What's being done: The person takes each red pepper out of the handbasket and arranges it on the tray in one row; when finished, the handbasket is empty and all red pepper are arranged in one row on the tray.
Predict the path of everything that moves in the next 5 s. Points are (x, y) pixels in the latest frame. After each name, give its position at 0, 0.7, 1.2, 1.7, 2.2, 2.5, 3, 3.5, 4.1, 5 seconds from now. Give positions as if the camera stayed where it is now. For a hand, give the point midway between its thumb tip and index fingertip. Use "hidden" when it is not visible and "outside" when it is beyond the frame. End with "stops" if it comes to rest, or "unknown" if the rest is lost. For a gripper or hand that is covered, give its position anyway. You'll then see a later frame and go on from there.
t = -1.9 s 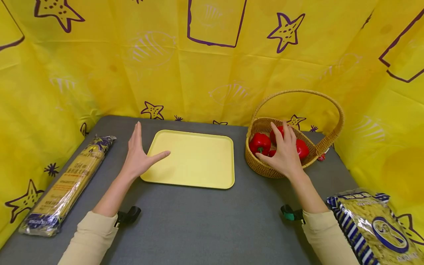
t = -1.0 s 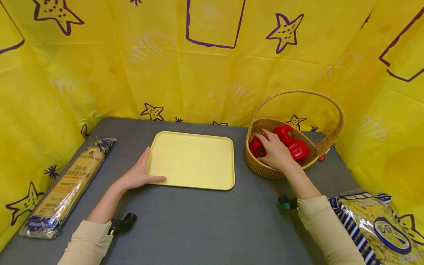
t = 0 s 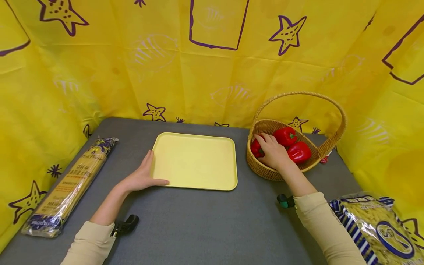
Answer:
red bell pepper: (257, 148) (261, 147) (264, 146) (265, 145) (260, 144) (249, 145) (232, 149) (218, 152) (204, 154) (192, 154)
right hand: (255, 147) (258, 146) (262, 144) (263, 144) (257, 142) (247, 144) (228, 148) (215, 152) (201, 154) (187, 152)

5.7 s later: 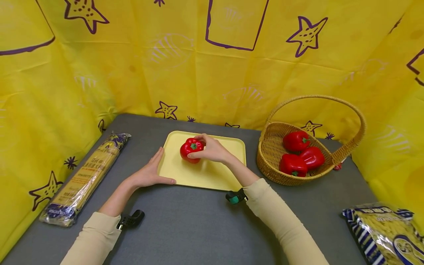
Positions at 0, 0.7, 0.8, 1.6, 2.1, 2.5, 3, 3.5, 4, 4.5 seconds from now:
red bell pepper: (192, 150) (183, 148) (182, 147) (176, 143) stops
right hand: (189, 147) (179, 143) (178, 142) (173, 138) (170, 139) (171, 139) (173, 139) (183, 136) (201, 136) (222, 136)

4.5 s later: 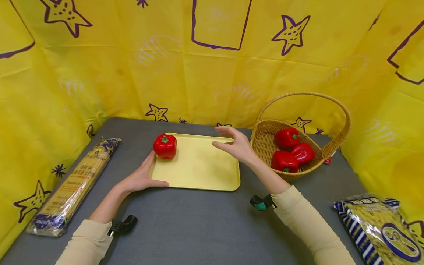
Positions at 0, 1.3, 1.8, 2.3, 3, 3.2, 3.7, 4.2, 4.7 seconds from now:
right hand: (212, 136) (258, 137) (268, 134) (279, 130) (285, 131) stops

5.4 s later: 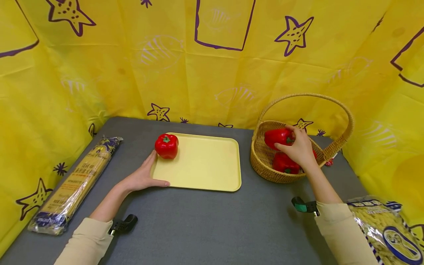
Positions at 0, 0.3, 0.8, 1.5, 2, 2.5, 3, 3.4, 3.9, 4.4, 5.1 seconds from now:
red bell pepper: (279, 138) (277, 139) (273, 141) (254, 142) (241, 145) (229, 146) (218, 149) (211, 149) (203, 150) (197, 150) (190, 149)
right hand: (281, 135) (279, 136) (274, 138) (255, 140) (240, 142) (228, 144) (216, 147) (208, 147) (199, 147) (192, 148) (185, 146)

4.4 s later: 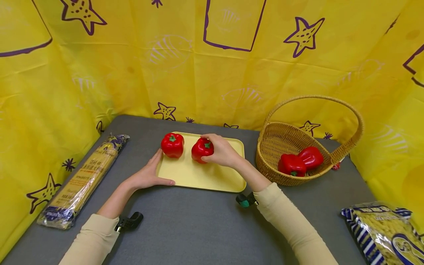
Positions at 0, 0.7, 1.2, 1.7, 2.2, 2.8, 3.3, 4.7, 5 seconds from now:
red bell pepper: (203, 150) (196, 148) stops
right hand: (198, 148) (191, 146) (189, 147) (194, 143) (205, 141) (224, 145) (242, 149) (284, 158) (288, 162)

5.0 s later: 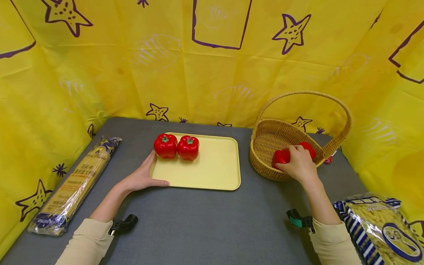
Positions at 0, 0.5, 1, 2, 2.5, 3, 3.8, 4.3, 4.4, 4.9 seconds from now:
red bell pepper: (283, 158) (278, 156) (274, 153) (275, 151) (273, 150) (271, 146) (255, 144) (242, 147) (240, 148) (232, 152)
right hand: (280, 158) (277, 156) (275, 153) (274, 152) (273, 149) (271, 145) (253, 144) (241, 147) (238, 148) (231, 153)

